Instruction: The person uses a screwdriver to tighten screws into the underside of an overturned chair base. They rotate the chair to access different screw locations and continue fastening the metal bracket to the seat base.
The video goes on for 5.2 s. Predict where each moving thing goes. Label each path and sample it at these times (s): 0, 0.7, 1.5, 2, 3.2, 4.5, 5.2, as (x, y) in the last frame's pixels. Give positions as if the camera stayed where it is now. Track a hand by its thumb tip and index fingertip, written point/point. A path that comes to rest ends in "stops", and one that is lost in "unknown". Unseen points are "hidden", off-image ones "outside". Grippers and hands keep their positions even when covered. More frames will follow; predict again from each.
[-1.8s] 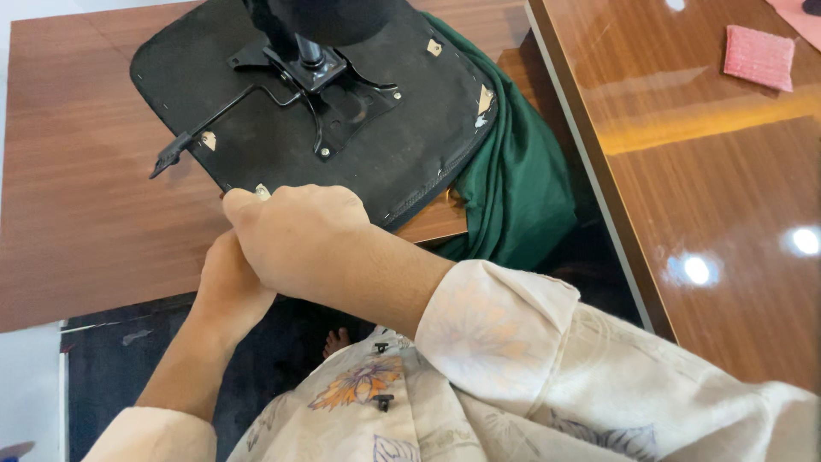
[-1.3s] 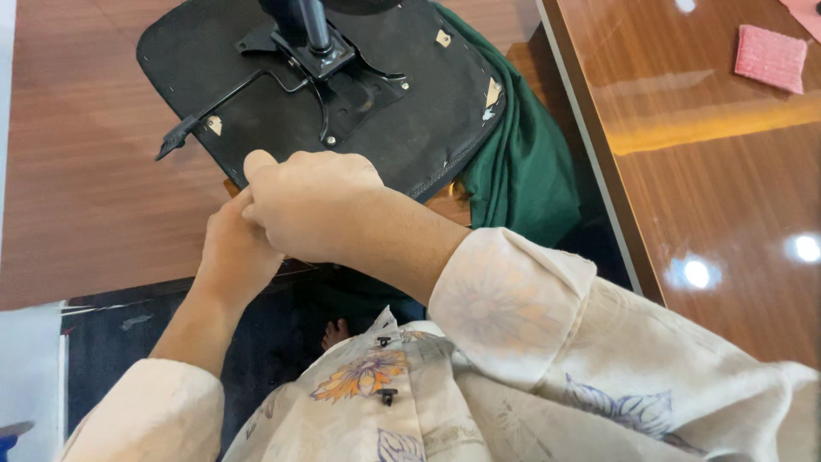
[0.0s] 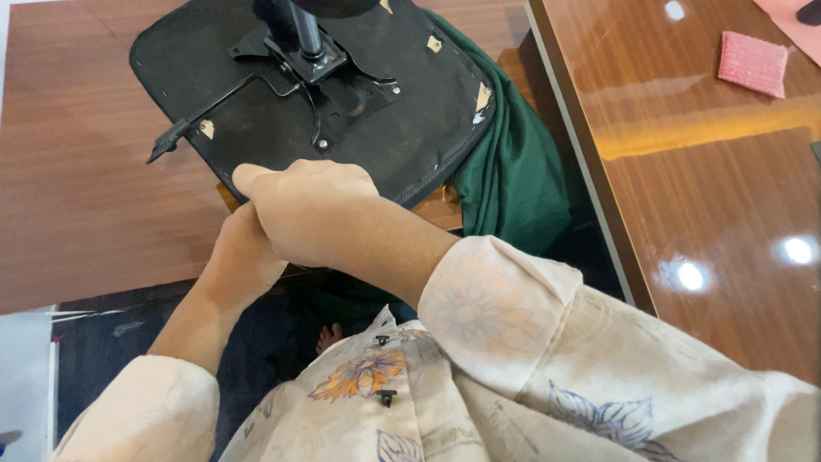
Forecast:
left hand: (300, 224)/(301, 202) (300, 228)/(301, 212) (293, 228)/(298, 215) (306, 234)/(307, 214) (292, 227)/(301, 208) (301, 227)/(305, 217) (292, 237)/(293, 219)
right hand: (280, 231)/(270, 202) (283, 240)/(254, 212) (280, 225)/(278, 193) (240, 234)/(266, 204) (242, 230)/(282, 203) (258, 213)/(280, 194) (262, 236)/(264, 207)

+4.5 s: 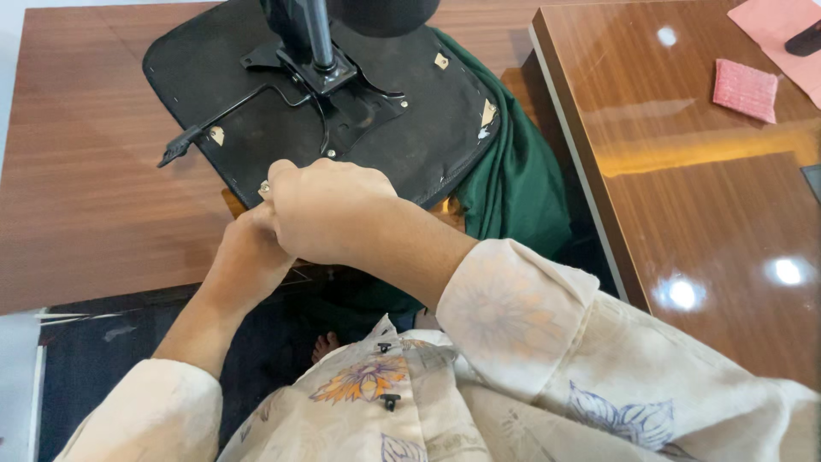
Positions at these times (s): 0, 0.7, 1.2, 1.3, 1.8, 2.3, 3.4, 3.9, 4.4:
left hand: (308, 230)/(312, 220) (299, 240)/(299, 222) (306, 239)/(292, 216) (305, 239)/(295, 208) (306, 239)/(295, 228) (294, 235)/(292, 202) (309, 237)/(307, 229) (304, 238)/(305, 234) (308, 241)/(306, 219)
right hand: (269, 215)/(290, 196) (272, 237)/(274, 209) (257, 218)/(282, 190) (277, 229)/(279, 193) (246, 218)/(281, 196) (265, 218)/(274, 184) (262, 235)/(268, 209) (258, 226)/(284, 198) (271, 230)/(288, 201)

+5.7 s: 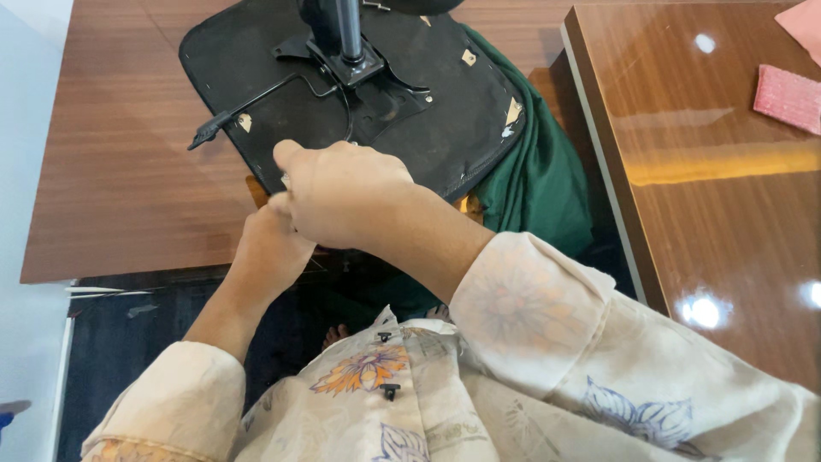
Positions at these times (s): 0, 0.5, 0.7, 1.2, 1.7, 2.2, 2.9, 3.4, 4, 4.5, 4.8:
left hand: (318, 218)/(321, 205) (322, 218)/(324, 201) (322, 221)/(325, 207) (324, 220)/(324, 203) (329, 220)/(327, 203) (334, 222)/(326, 199) (329, 220)/(331, 201) (326, 217)/(325, 193) (327, 226)/(326, 216) (330, 228)/(332, 209) (323, 222)/(323, 216)
right hand: (284, 204)/(302, 179) (290, 203)/(302, 184) (299, 210)/(304, 185) (302, 210)/(306, 182) (302, 212)/(314, 181) (297, 201)/(315, 175) (302, 216)/(305, 188) (303, 218)/(305, 186) (307, 225)/(302, 212) (309, 229)/(305, 198) (280, 209)/(305, 185)

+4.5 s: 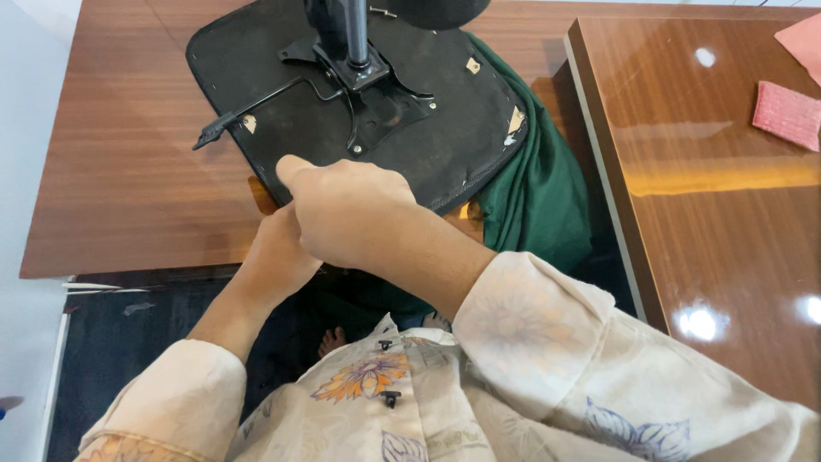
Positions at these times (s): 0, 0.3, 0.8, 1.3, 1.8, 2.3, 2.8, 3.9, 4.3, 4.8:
left hand: (333, 227)/(336, 208) (326, 221)/(326, 215) (322, 222)/(324, 209) (322, 226)/(318, 208) (325, 226)/(324, 209) (322, 227)/(321, 213) (327, 227)/(324, 212) (326, 223)/(325, 211) (333, 224)/(325, 201) (334, 224)/(325, 212)
right hand: (313, 227)/(309, 197) (284, 207)/(309, 183) (297, 218)/(300, 197) (297, 215)/(302, 198) (316, 228)/(296, 205) (312, 231)/(295, 202) (317, 230)/(301, 207) (308, 219)/(300, 194) (302, 207)/(315, 179) (298, 202)/(325, 180)

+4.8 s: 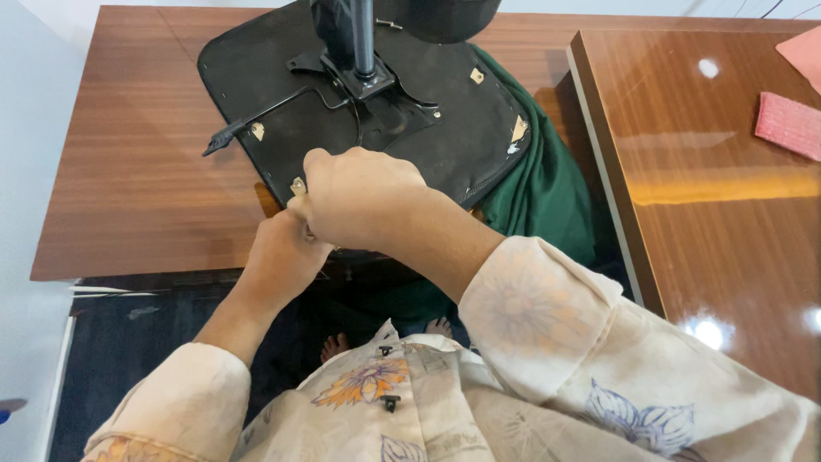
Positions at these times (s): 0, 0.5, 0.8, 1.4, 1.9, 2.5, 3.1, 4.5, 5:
black-handled screwdriver: hidden hidden hidden (311, 220) (311, 220) (310, 220) hidden (316, 212) (331, 176)
left hand: (339, 231)/(330, 219) (333, 229)/(326, 210) (333, 227)/(329, 215) (336, 226)/(330, 206) (333, 228)/(329, 213) (336, 224)/(328, 204) (335, 222)/(329, 203) (342, 219)/(335, 190) (337, 215)/(332, 182)
right hand: (305, 208)/(331, 187) (297, 208)/(318, 190) (313, 229)/(305, 209) (310, 219)/(310, 191) (311, 220)/(313, 191) (315, 224)/(313, 195) (308, 208)/(309, 184) (313, 197)/(340, 171) (329, 167)/(344, 142)

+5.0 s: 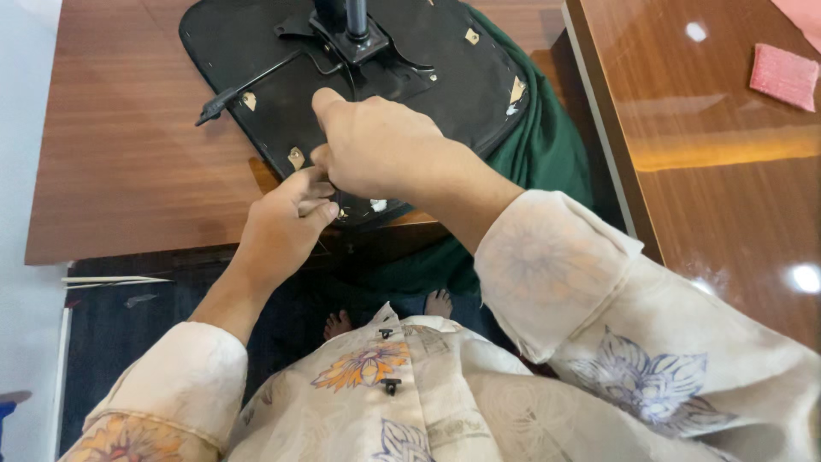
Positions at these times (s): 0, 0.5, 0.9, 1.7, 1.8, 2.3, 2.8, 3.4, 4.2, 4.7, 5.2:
black-handled screwdriver: (326, 167) (333, 130) (334, 157) (315, 151) (314, 152) (305, 202) (303, 205) (310, 186) (311, 203) (331, 159) (354, 139)
left hand: (333, 207)/(327, 172) (321, 205)/(318, 169) (333, 189)/(328, 156) (341, 183)/(324, 168) (337, 184)/(319, 167) (333, 199)/(324, 181) (330, 205)/(323, 192) (333, 214)/(331, 191) (334, 211)/(332, 187) (348, 230)/(343, 194) (331, 224)/(336, 190)
right hand: (323, 157)/(338, 131) (324, 136)/(310, 97) (321, 143)/(287, 109) (297, 161)/(288, 146) (301, 157)/(280, 137) (289, 184)/(269, 172) (292, 187)/(268, 165) (309, 222)/(301, 206) (330, 217)/(315, 201) (342, 174)/(320, 142) (357, 128)/(348, 90)

